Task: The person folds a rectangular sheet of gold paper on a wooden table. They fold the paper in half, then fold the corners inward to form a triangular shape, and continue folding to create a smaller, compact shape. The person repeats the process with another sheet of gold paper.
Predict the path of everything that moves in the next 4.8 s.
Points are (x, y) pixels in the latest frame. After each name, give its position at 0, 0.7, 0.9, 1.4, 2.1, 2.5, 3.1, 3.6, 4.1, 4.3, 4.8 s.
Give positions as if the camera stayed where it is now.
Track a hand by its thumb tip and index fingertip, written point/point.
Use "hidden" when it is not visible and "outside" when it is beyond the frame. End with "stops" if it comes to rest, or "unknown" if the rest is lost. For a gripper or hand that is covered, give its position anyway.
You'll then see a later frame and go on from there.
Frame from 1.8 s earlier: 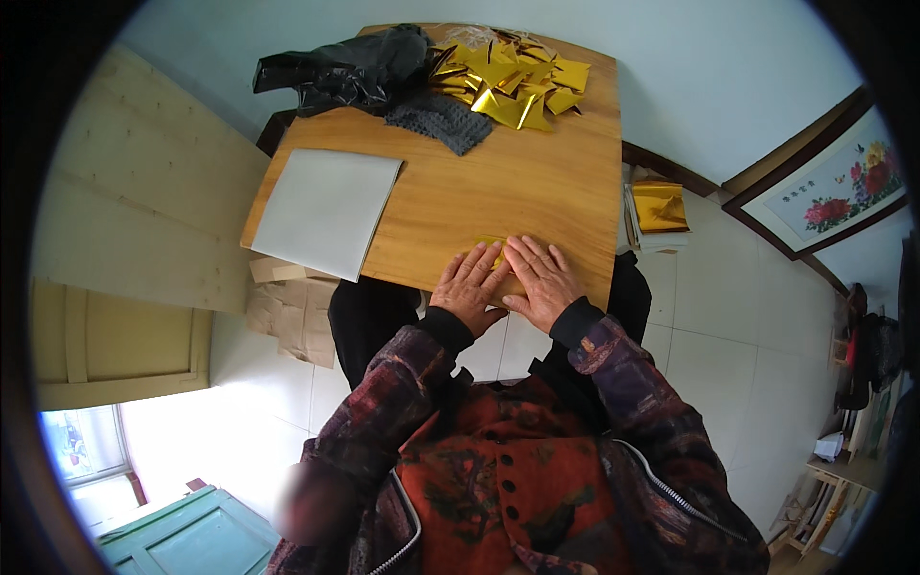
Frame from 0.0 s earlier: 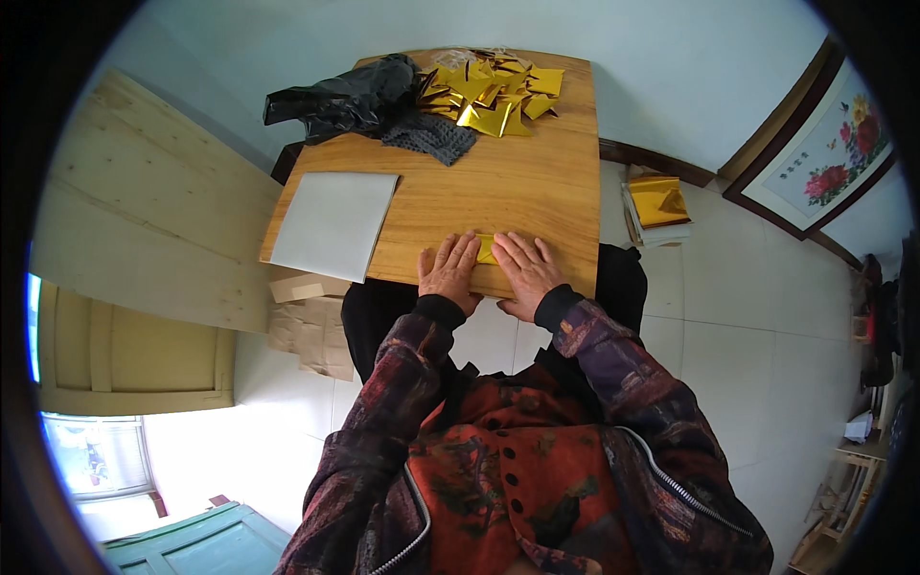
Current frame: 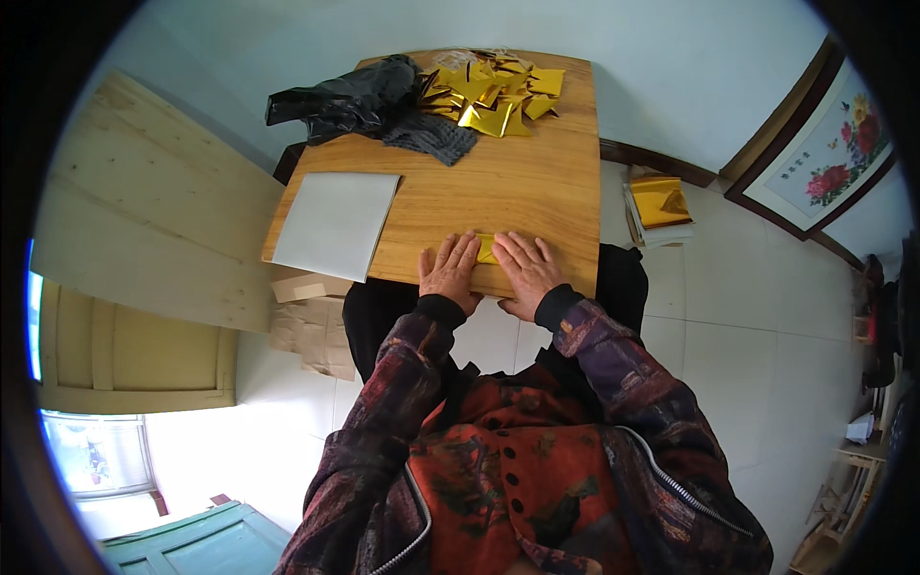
small folded gold paper: (486, 249) (487, 251) (486, 250) (486, 273) (494, 120) hidden hidden hidden hidden hidden hidden
left hand: (477, 295)/(475, 241) (470, 301)/(478, 249) (465, 293)/(475, 250) (454, 301)/(467, 267) (420, 304)/(420, 290) (362, 296)/(341, 276) (371, 300)/(344, 285) (371, 295)/(343, 281) (367, 296)/(337, 274) (369, 295)/(339, 274) (374, 292)/(338, 272)
right hand: (503, 303)/(496, 245) (504, 304)/(497, 247) (506, 304)/(498, 248) (514, 301)/(500, 277) (500, 136)/(500, 139) (474, 224)/(474, 218) (460, 163)/(461, 149) (465, 153)/(476, 137) (380, 282)/(373, 261) (373, 271)/(374, 264) (368, 262)/(376, 262)

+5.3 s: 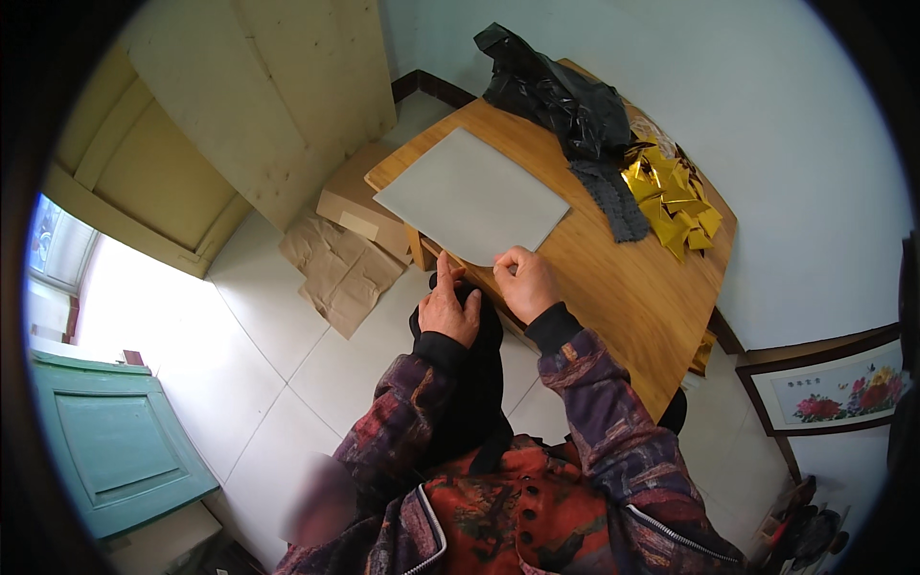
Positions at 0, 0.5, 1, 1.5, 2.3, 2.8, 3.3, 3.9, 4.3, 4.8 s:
gold foil sheet with white back: (473, 197) (471, 198) (487, 210) (609, 336) (614, 359) (611, 364) (610, 359) (617, 357) stops
left hand: (473, 295)/(441, 253) (477, 295)/(440, 254) (472, 295)/(439, 253) (466, 301)/(456, 253) (532, 344)/(539, 343) (540, 354)/(536, 351) (547, 312)/(541, 309) (555, 304)/(542, 306) stops
right hand: (496, 262)/(500, 268) (496, 268)/(499, 268) (541, 285)/(545, 287) (615, 412)/(621, 410) (609, 441)/(626, 413) (622, 420)/(633, 403) (637, 409)/(643, 414) (650, 409)/(654, 396) (643, 410)/(650, 402) (643, 410)/(650, 403)

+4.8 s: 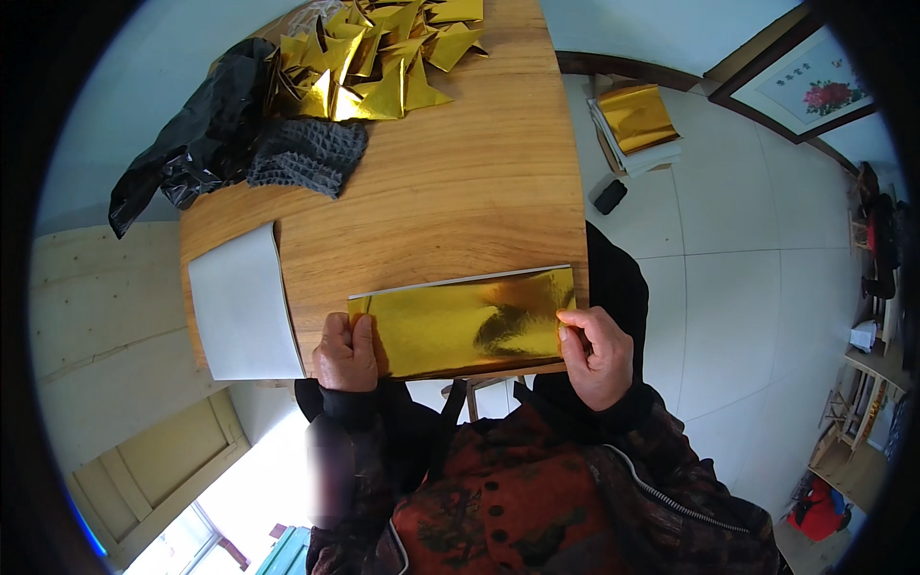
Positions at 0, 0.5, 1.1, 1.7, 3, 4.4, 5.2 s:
right hand: (566, 329)/(566, 318) (574, 327)/(570, 315) (577, 325)/(572, 314) (566, 324)/(565, 315) (560, 319)/(563, 306) (565, 316)/(565, 297) (575, 307)/(576, 279)

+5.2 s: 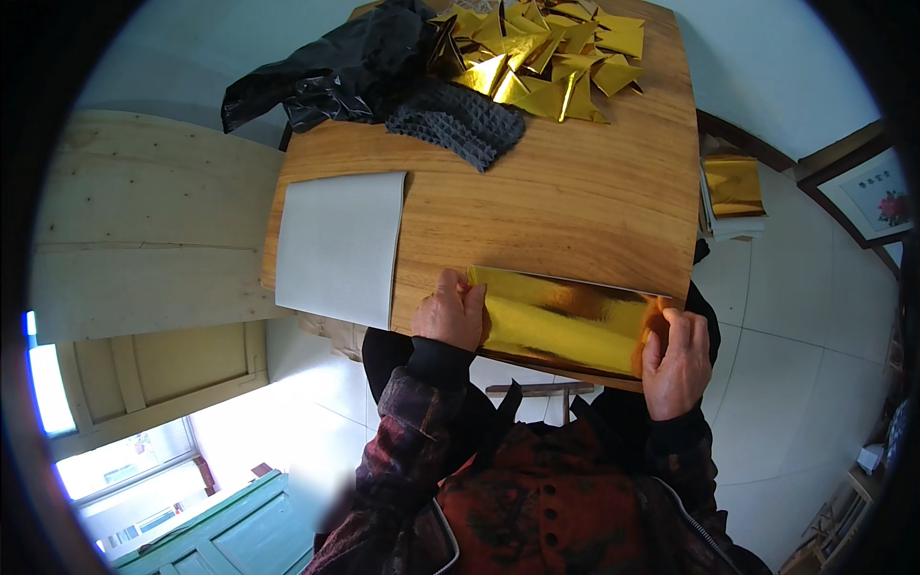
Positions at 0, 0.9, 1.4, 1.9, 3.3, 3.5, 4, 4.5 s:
gold foil sheet with white back: (565, 322) (558, 323) (560, 323) (560, 323) (563, 301) stops
left hand: (481, 287)/(461, 284) (465, 287)/(451, 284) (460, 288)/(446, 285) (460, 288)/(445, 285) (570, 384)/(580, 334) (519, 372)/(525, 332) (501, 358)/(494, 327) (529, 358)/(535, 306)
right hand: (658, 339)/(668, 313) (649, 332)/(645, 298) (650, 335)/(650, 299) (650, 336)/(651, 301) (630, 324)/(655, 281) (632, 324)/(657, 279) (627, 321)/(653, 279) (625, 315)/(650, 272)

